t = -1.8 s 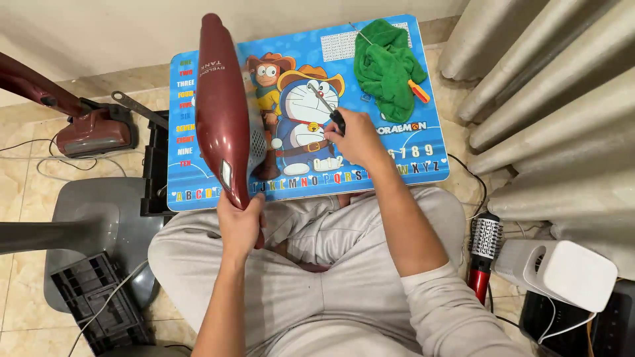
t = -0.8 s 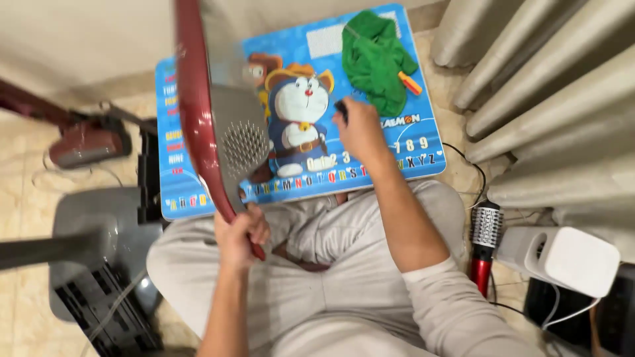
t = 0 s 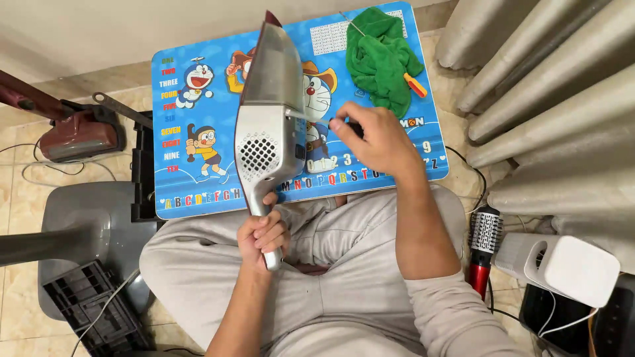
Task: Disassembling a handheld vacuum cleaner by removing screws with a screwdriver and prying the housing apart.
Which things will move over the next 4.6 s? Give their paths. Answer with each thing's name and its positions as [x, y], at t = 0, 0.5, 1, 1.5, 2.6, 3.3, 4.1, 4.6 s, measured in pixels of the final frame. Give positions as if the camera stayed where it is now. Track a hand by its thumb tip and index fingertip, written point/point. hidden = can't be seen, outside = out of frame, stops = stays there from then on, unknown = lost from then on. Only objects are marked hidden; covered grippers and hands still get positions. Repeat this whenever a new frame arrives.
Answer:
maroon and silver handheld vacuum body: [266, 137] [279, 141] [277, 139] [287, 130] [291, 127] [291, 127] [258, 138] [244, 174]
translucent dust cup with filter: [275, 69] [293, 75] [292, 74] [298, 71] [299, 71] [296, 71] [260, 68] [231, 109]
black-handled screwdriver: [342, 122] [356, 126] [351, 127] [344, 129] [335, 125] [335, 125] [360, 106] [372, 123]
left hand: [266, 216]/[251, 225] [282, 219]/[262, 229] [277, 191]/[243, 178] [315, 115]/[281, 86] [308, 115]/[284, 89] [307, 114]/[282, 90] [275, 136]/[223, 100] [224, 178]/[207, 144]
right hand: [338, 124]/[341, 129] [357, 128]/[362, 126] [353, 134]/[354, 128] [345, 139]/[347, 127] [331, 134]/[326, 122] [333, 131]/[332, 122] [359, 117]/[359, 97] [317, 116]/[321, 104]

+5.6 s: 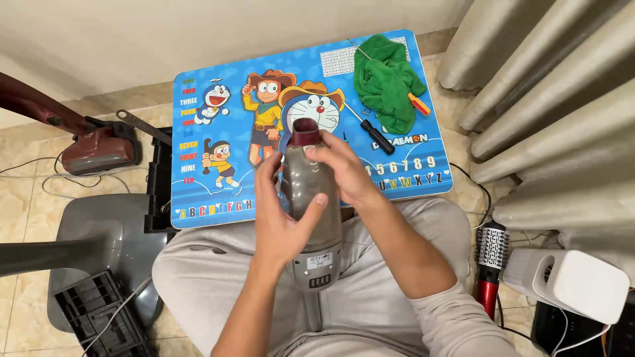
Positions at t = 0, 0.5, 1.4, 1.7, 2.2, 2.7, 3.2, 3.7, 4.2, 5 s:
maroon and silver handheld vacuum body: [316, 248] [314, 256] [309, 260] [316, 256] [318, 258] [317, 261] [312, 278] [320, 272] [319, 282] [316, 295]
translucent dust cup with filter: [311, 190] [311, 197] [306, 201] [312, 198] [314, 198] [315, 202] [318, 214] [323, 212] [318, 221] [320, 224]
left hand: [325, 197]/[280, 153] [341, 210]/[279, 155] [330, 214]/[283, 169] [339, 219]/[273, 174] [341, 200]/[309, 161] [337, 202]/[311, 165] [337, 217]/[313, 178] [336, 219]/[309, 178] [334, 227]/[309, 189] [334, 239]/[302, 194]
right hand: [303, 151]/[298, 134] [301, 161]/[299, 143] [288, 169]/[291, 141] [302, 168]/[285, 150] [295, 162]/[295, 141] [287, 161]/[290, 150] [289, 174]/[293, 162] [309, 159]/[300, 147] [304, 165]/[299, 163] [314, 155]/[297, 153]

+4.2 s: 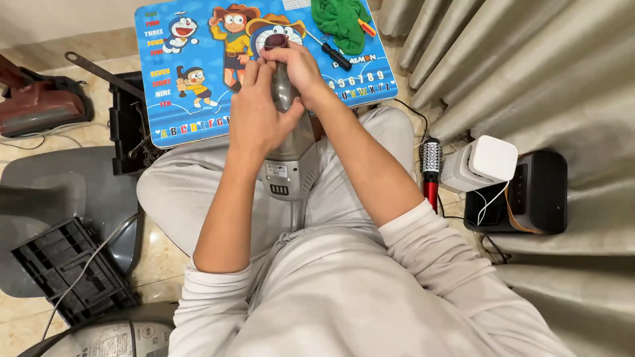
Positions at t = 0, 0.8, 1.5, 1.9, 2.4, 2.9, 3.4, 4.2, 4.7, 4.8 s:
maroon and silver handheld vacuum body: [290, 161] [288, 157] [279, 139] [274, 147] [283, 148] [283, 132] [276, 112] [266, 113] stops
translucent dust cup with filter: [285, 104] [283, 88] [268, 90] [260, 87] [272, 90] [283, 54] [314, 74] [454, 53] [443, 68] [442, 66]
left hand: [298, 102]/[275, 64] [299, 102]/[269, 55] [307, 141]/[228, 102] [304, 149]/[241, 120] [308, 143]/[258, 123] [309, 140]/[246, 114] [303, 145]/[242, 110] [289, 140]/[225, 117] stops
right hand: [268, 53]/[264, 54] [276, 31]/[262, 40] [286, 36]/[257, 37] [249, 65]/[273, 20] [254, 110]/[276, 47] [266, 69]/[297, 1] [340, 39]/[352, 36] [487, 55]/[466, 49] [444, 67]/[474, 81] [436, 62]/[476, 72]

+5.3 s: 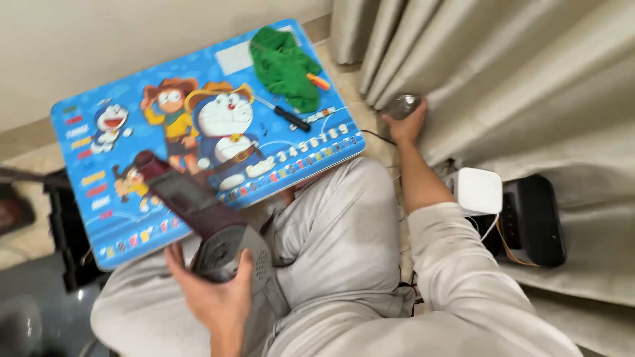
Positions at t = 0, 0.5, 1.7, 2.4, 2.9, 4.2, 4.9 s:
maroon and silver handheld vacuum body: [210, 226] [216, 227] [251, 248] [247, 245] [249, 245] [244, 250] [267, 213]
left hand: [247, 257]/[169, 248] [257, 260]/[176, 253] [271, 290]/[208, 279] [265, 288]/[201, 279] [266, 291]/[199, 285] [258, 301]/[185, 286] [283, 266]/[255, 243]
right hand: [384, 117]/[422, 96] [295, 238]/[305, 202] [261, 249]/[237, 207] [257, 241]/[230, 211] [259, 245]/[229, 209] [253, 257]/[225, 224] [263, 208]/[253, 181]

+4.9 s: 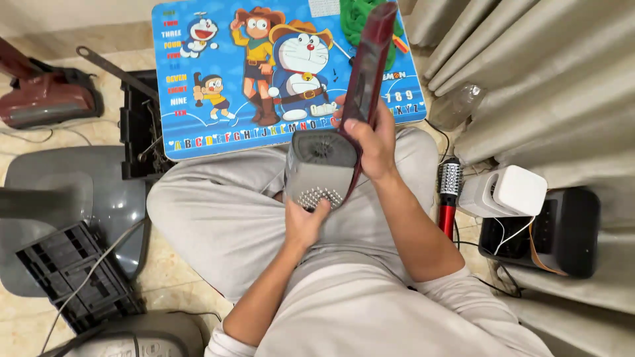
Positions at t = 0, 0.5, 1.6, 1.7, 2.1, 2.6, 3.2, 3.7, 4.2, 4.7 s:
maroon and silver handheld vacuum body: [335, 144] [328, 101] [352, 152] [351, 154] [341, 151] [332, 148] [334, 151] [334, 156] [315, 155] [320, 175]
left hand: [330, 201]/[306, 178] [313, 149]/[293, 124] [343, 213]/[299, 171] [341, 210]/[300, 172] [333, 203]/[298, 174] [329, 198]/[287, 167] [329, 203]/[286, 170] [332, 205]/[293, 179] [317, 196]/[293, 172] [304, 192]/[287, 159]
right hand: [349, 125]/[341, 103] [360, 64]/[352, 28] [378, 154]/[370, 99] [375, 159]/[370, 101] [368, 150]/[358, 97] [353, 134]/[347, 91] [353, 138]/[344, 104] [356, 146]/[347, 101] [326, 194]/[347, 105] [324, 206]/[328, 146]

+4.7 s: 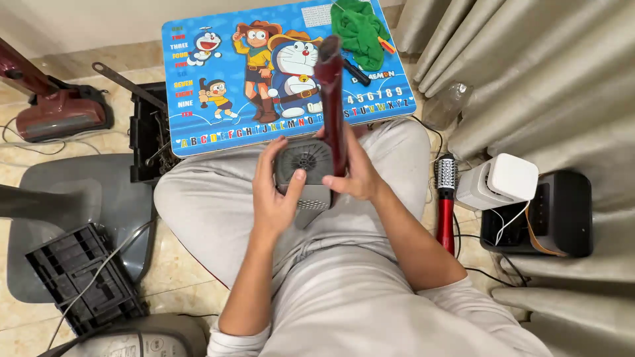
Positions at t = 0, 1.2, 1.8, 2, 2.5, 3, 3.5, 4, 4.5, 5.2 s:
maroon and silver handheld vacuum body: [317, 154] [319, 168] [314, 168] [314, 168] [312, 167] [313, 168] [315, 168] [347, 149] [348, 147] [322, 146]
left hand: [303, 169]/[286, 141] [295, 187]/[279, 183] [291, 188]/[273, 183] [292, 187]/[273, 183] [287, 188]/[270, 184] [288, 188]/[271, 184] [292, 191]/[273, 188] [306, 190]/[296, 171] [349, 201]/[325, 181] [325, 183]/[290, 153]
right hand: [323, 183]/[323, 128] [328, 185]/[325, 132] [324, 183]/[319, 141] [323, 181]/[318, 140] [323, 185]/[318, 143] [323, 185]/[317, 136] [324, 188]/[318, 148] [366, 130]/[365, 112] [358, 132]/[367, 114] [334, 137]/[330, 107]

